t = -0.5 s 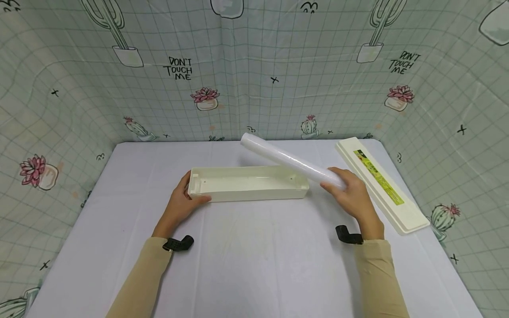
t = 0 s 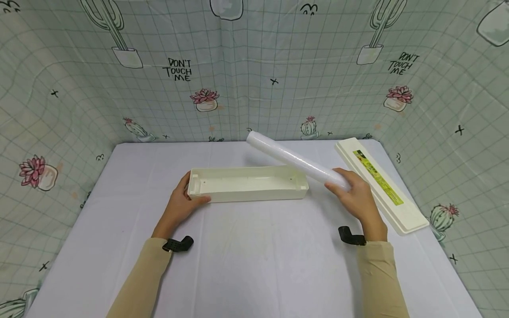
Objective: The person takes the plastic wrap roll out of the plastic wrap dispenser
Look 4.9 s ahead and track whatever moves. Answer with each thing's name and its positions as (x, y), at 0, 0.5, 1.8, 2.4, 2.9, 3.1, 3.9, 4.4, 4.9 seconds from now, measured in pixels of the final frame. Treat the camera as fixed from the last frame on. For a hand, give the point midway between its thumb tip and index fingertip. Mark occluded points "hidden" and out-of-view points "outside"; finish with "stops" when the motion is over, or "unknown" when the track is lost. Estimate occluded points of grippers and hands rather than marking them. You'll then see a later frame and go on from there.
white plastic wrap roll: (298, 161) (305, 159) (319, 159) (322, 162) (325, 162) (325, 163) (326, 164) (324, 166) (322, 168)
right hand: (330, 177) (336, 175) (348, 178) (349, 180) (352, 181) (352, 182) (352, 184) (349, 185) (347, 186)

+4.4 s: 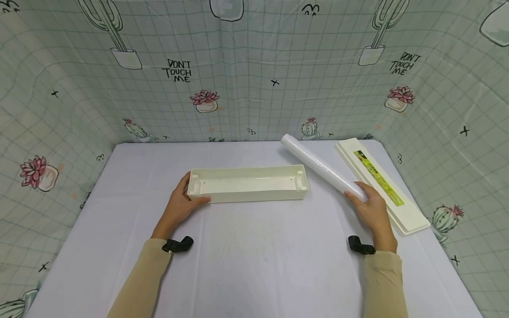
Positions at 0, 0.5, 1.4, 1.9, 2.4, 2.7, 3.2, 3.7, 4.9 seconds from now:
right hand: (350, 187) (348, 188) (351, 189) (351, 189) (350, 188) (349, 187) (344, 184) stops

